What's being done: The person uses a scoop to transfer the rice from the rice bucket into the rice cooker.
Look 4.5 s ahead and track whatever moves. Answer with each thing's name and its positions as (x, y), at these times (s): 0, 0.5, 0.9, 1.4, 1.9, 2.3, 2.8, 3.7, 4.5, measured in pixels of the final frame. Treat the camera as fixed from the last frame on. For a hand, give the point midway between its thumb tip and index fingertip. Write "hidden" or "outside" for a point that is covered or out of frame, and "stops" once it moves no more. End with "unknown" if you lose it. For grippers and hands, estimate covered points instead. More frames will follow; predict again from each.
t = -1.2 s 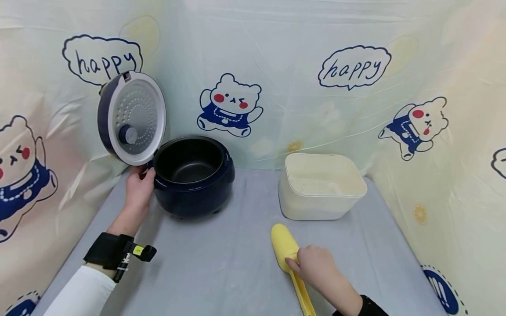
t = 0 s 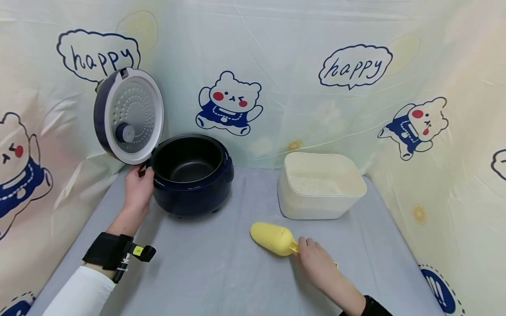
yellow plastic scoop: (286, 244) (294, 220) (327, 175) (345, 177) (352, 183) (344, 185) (330, 186) (324, 186) (330, 178)
right hand: (290, 255) (304, 228) (334, 187) (352, 175) (355, 176) (348, 181) (335, 183) (326, 185) (339, 179)

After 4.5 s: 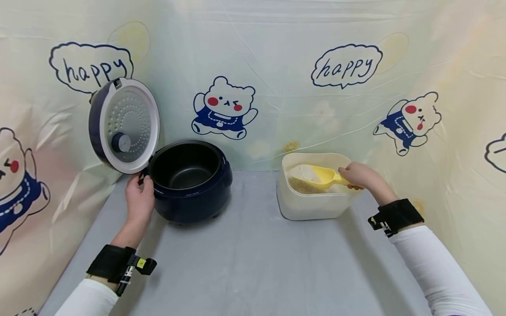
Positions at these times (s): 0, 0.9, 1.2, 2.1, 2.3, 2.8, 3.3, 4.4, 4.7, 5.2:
yellow plastic scoop: (327, 177) (337, 168) (327, 163) (269, 150) (256, 149) (237, 144) (229, 143) (222, 140) (218, 139) (215, 139)
right hand: (336, 178) (345, 174) (334, 167) (278, 151) (264, 147) (243, 140) (234, 135) (226, 128) (222, 129) (219, 127)

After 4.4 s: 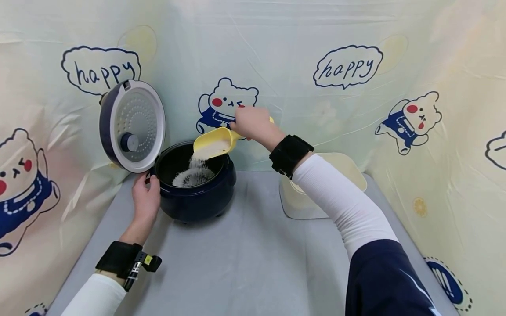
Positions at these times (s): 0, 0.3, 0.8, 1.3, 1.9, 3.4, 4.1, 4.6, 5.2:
yellow plastic scoop: (226, 140) (222, 139) (220, 138) (218, 142) (229, 143) (328, 159) (346, 170) (349, 178) (343, 180)
right hand: (230, 128) (226, 129) (223, 127) (220, 132) (237, 138) (336, 161) (356, 165) (352, 171) (347, 177)

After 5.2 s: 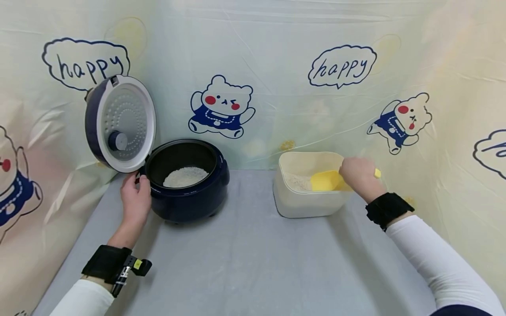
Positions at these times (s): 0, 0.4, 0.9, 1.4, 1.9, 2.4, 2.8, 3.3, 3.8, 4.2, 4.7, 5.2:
yellow plastic scoop: (336, 180) (330, 182) (320, 183) (316, 183) (314, 180) (317, 178) (322, 171) (329, 167) (324, 165) (315, 162) (294, 154) (264, 147)
right hand: (341, 177) (333, 178) (323, 180) (317, 181) (316, 179) (321, 178) (328, 173) (335, 173) (330, 170) (321, 166) (301, 157) (273, 146)

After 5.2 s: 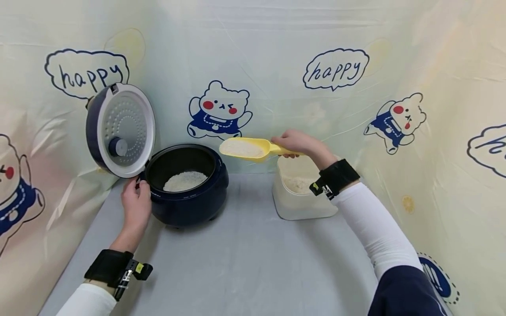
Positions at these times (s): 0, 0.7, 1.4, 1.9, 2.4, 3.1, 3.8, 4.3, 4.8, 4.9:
yellow plastic scoop: (262, 149) (238, 148) (232, 145) (223, 142) (216, 139) (224, 144) (236, 149) (268, 151) (305, 154) (313, 156)
right hand: (270, 148) (244, 142) (234, 134) (223, 133) (218, 133) (228, 138) (246, 149) (276, 153) (313, 158) (320, 159)

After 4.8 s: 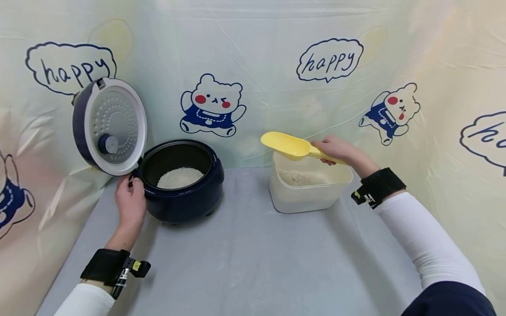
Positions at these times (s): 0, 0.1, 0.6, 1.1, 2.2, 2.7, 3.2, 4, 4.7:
yellow plastic scoop: (300, 148) (308, 149) (335, 157) (340, 167) (328, 175) (321, 177) (315, 178) (306, 178) (305, 174)
right hand: (308, 152) (315, 153) (342, 157) (341, 161) (329, 172) (322, 173) (315, 176) (307, 175) (308, 173)

